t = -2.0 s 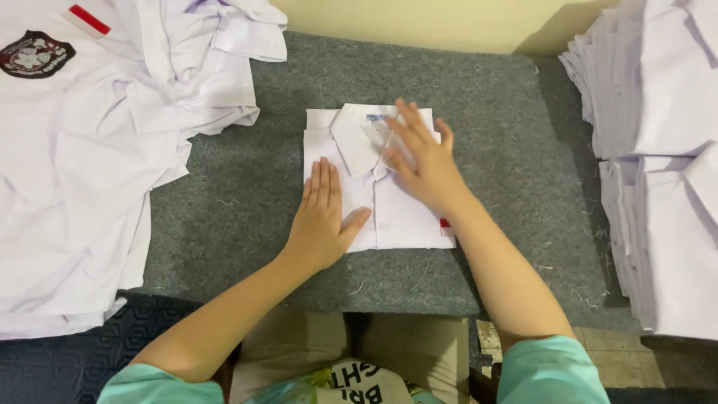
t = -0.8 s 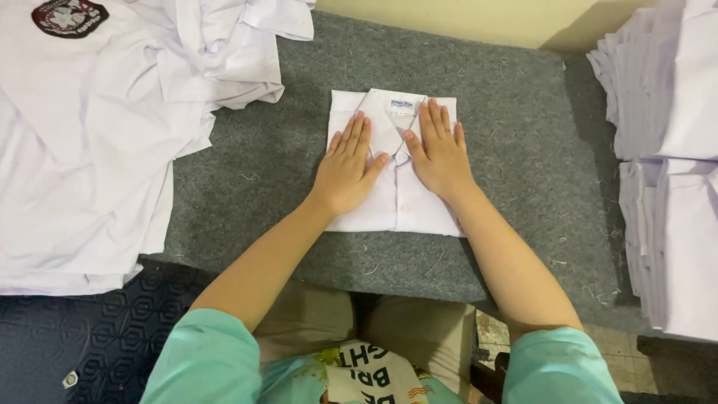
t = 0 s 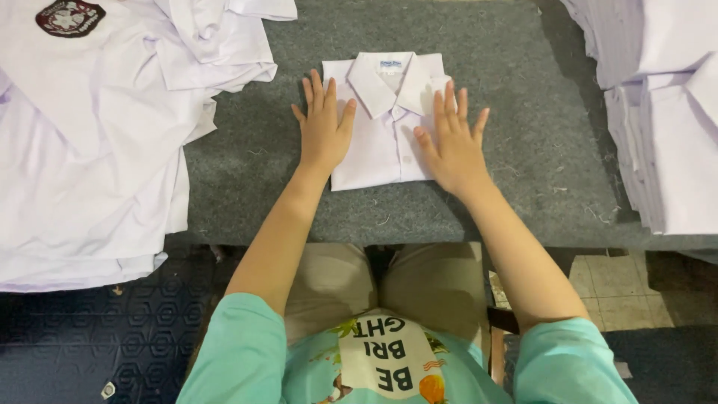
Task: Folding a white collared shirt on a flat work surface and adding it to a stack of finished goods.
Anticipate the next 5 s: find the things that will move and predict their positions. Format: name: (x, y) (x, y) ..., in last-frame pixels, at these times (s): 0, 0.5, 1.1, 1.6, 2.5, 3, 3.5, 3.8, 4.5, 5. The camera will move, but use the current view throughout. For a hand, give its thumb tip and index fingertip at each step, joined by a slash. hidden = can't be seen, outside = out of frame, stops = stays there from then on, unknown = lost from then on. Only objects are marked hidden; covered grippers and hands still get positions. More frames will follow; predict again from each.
folded white collared shirt: (389, 123) (389, 123) (389, 123) (389, 123) (392, 127) (392, 134) (387, 160) stops
left hand: (352, 101)/(331, 78) (399, 154)/(388, 124) (339, 136)/(319, 114) (384, 164)/(366, 130) (343, 141)/(326, 121) (339, 142)/(319, 112) (332, 163)/(316, 121) (349, 163)/(335, 121) (379, 178)/(367, 143) (355, 162)/(341, 133)
right hand: (418, 129)/(439, 91) (418, 151)/(424, 123) (442, 150)/(458, 128) (421, 167)/(422, 140) (449, 151)/(463, 155) (450, 156)/(461, 165) (446, 188)/(456, 197) (442, 182)/(451, 169) (402, 167)/(416, 147) (428, 155)/(440, 128)

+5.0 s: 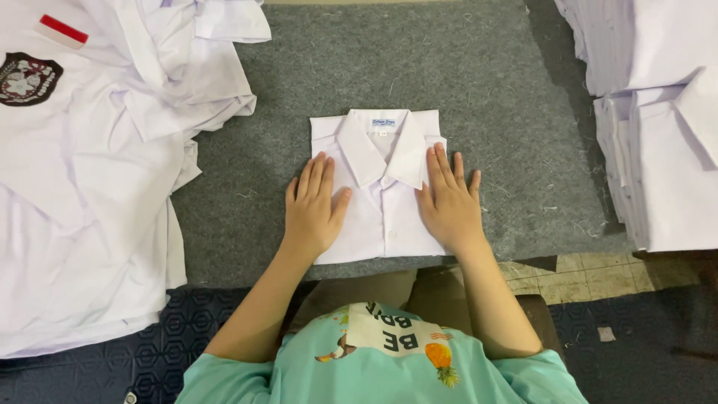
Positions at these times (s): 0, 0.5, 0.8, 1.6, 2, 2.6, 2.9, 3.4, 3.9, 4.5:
left hand: (348, 194)/(330, 163) (359, 184)/(342, 150) (346, 180)/(326, 150) (348, 150)/(324, 123) (365, 132)/(341, 95) (376, 145)/(365, 113) (377, 142)/(369, 111) (351, 134)/(336, 119) (319, 141)/(316, 142) (328, 137)/(306, 139)
right hand: (421, 186)/(431, 153) (403, 186)/(413, 158) (421, 181)/(428, 151) (409, 142)/(423, 119) (397, 131)/(413, 100) (402, 128)/(404, 101) (398, 123)/(414, 98) (399, 138)/(410, 109) (374, 199)/(383, 156) (430, 210)/(454, 168)

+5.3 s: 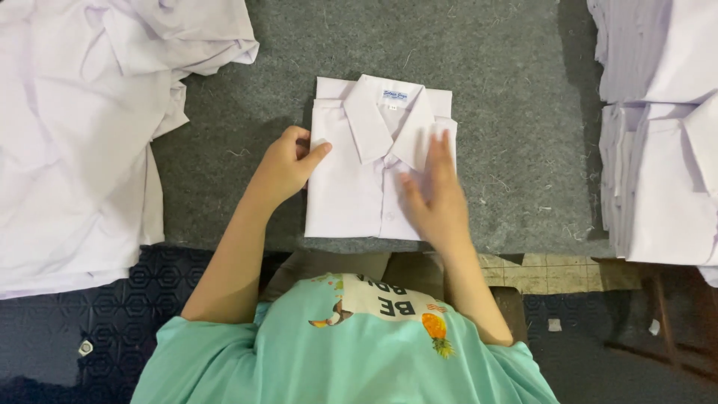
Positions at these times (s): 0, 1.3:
folded white collared shirt: (381, 160) outside
left hand: (325, 146)/(308, 140) outside
right hand: (399, 176)/(431, 129) outside

